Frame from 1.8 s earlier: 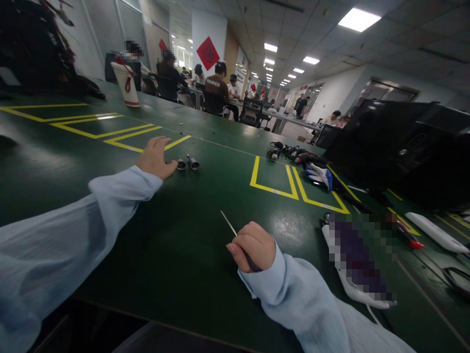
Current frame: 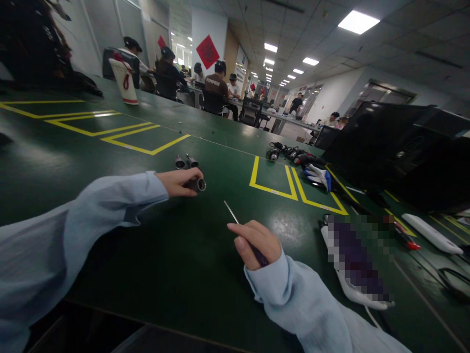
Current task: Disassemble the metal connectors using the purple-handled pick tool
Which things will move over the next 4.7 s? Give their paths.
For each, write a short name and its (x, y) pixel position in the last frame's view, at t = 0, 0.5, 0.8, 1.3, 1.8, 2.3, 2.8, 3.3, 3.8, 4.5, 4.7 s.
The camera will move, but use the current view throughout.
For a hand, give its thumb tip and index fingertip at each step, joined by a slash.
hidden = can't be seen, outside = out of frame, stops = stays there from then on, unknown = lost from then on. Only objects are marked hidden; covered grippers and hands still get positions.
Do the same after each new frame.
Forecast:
purple-handled pick tool: (245, 233) (273, 224) (272, 233) (267, 226) (264, 226) (264, 226) (265, 225) (264, 228) (266, 225) (263, 225) (263, 228)
cylindrical metal connector: (197, 184) (238, 215) (237, 216) (235, 217) stops
left hand: (196, 195)/(200, 185) (249, 224)/(240, 221) stops
right hand: (238, 241)/(228, 230) (273, 212)/(270, 225) (269, 221)/(263, 237) (268, 213)/(266, 226) (265, 214)/(263, 228) (263, 213)/(261, 226) (267, 213)/(265, 224) (263, 214)/(262, 228) (267, 213)/(264, 226) (267, 213)/(264, 225) (263, 215)/(260, 228)

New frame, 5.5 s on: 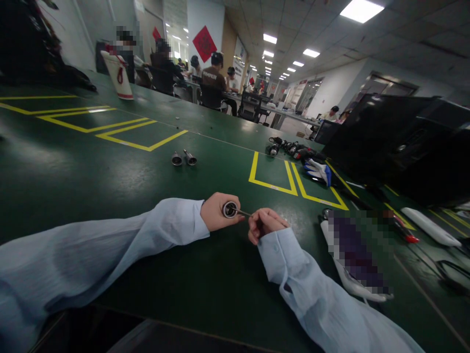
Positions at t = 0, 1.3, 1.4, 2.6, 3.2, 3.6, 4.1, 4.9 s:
cylindrical metal connector: (229, 209) (229, 209) (228, 207) (228, 214) (229, 209) (228, 207) (230, 214) (229, 221)
left hand: (244, 218)/(236, 216) (238, 215)/(232, 215) (238, 215)/(233, 215) (240, 224)/(234, 222) (238, 212)/(231, 214) (238, 214)/(231, 214) (239, 224)/(234, 217) (232, 227)/(232, 226)
right hand: (259, 213)/(256, 221) (249, 220)/(245, 219) (250, 219)/(246, 218) (256, 216)/(252, 216) (250, 222)/(243, 224) (248, 223)/(241, 223) (265, 213)/(249, 223) (262, 206)/(253, 220)

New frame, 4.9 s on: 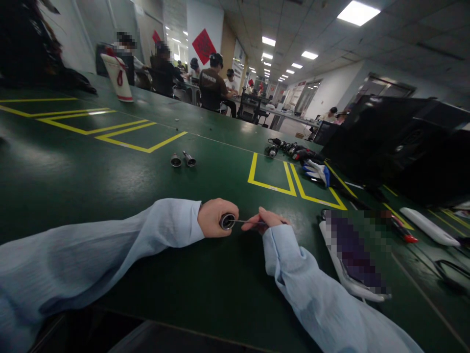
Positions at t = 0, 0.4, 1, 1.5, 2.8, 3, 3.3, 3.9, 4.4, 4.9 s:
purple-handled pick tool: (258, 224) (259, 229) (259, 226) (257, 222) (258, 223) (258, 223) (257, 225) (259, 226) (264, 226) (243, 213)
cylindrical metal connector: (227, 222) (228, 223) (227, 222) (227, 216) (223, 206) (222, 205) (222, 205) (223, 204) (222, 202) (230, 215)
left hand: (230, 228)/(230, 227) (231, 229)/(231, 227) (232, 230)/(231, 228) (235, 223)/(232, 222) (241, 217)/(234, 213) (241, 216)/(233, 212) (241, 216)/(233, 211) (241, 214)/(233, 211) (240, 212)/(233, 209) (239, 229)/(237, 218)
right hand: (259, 207)/(250, 221) (254, 215)/(243, 231) (257, 212)/(246, 228) (258, 208)/(253, 219) (257, 216)/(249, 225) (257, 216)/(248, 225) (257, 220)/(248, 227) (256, 221)/(247, 230) (266, 220)/(256, 232) (231, 224)/(234, 219)

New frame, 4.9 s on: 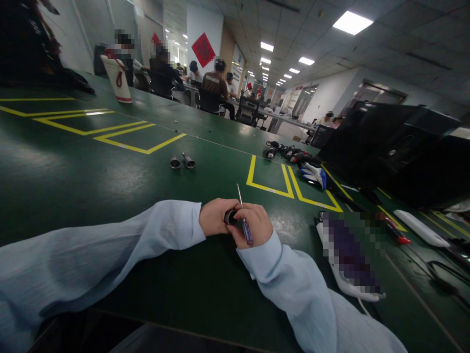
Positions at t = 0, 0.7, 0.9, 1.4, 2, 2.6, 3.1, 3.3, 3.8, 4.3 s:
purple-handled pick tool: (243, 215) (264, 186) (271, 176) (273, 174) (275, 178) (230, 196) (225, 201) (220, 206) (221, 202) (220, 200)
cylindrical metal connector: (231, 217) (256, 187) (266, 178) hidden hidden (268, 183) stops
cylindrical metal connector: (175, 163) (175, 163) (175, 163) (176, 159) (185, 172) (197, 188) (197, 200) (198, 201) (196, 200) (195, 195)
left hand: (240, 230)/(237, 219) (230, 195)/(226, 172) (208, 172)/(202, 154) (186, 166)/(180, 153) (189, 178)/(187, 174) (210, 200)/(200, 188) (210, 214)/(204, 205) (209, 214)/(204, 205) (209, 213)/(203, 204) (208, 203)/(201, 198)
right hand: (232, 225)/(235, 220) (256, 190)/(256, 189) (266, 181)/(264, 179) (269, 179)/(267, 178) (268, 186)/(267, 182) (236, 181)/(229, 195) (227, 186)/(221, 200) (219, 191)/(214, 208) (222, 187)/(218, 200) (220, 188)/(216, 200)

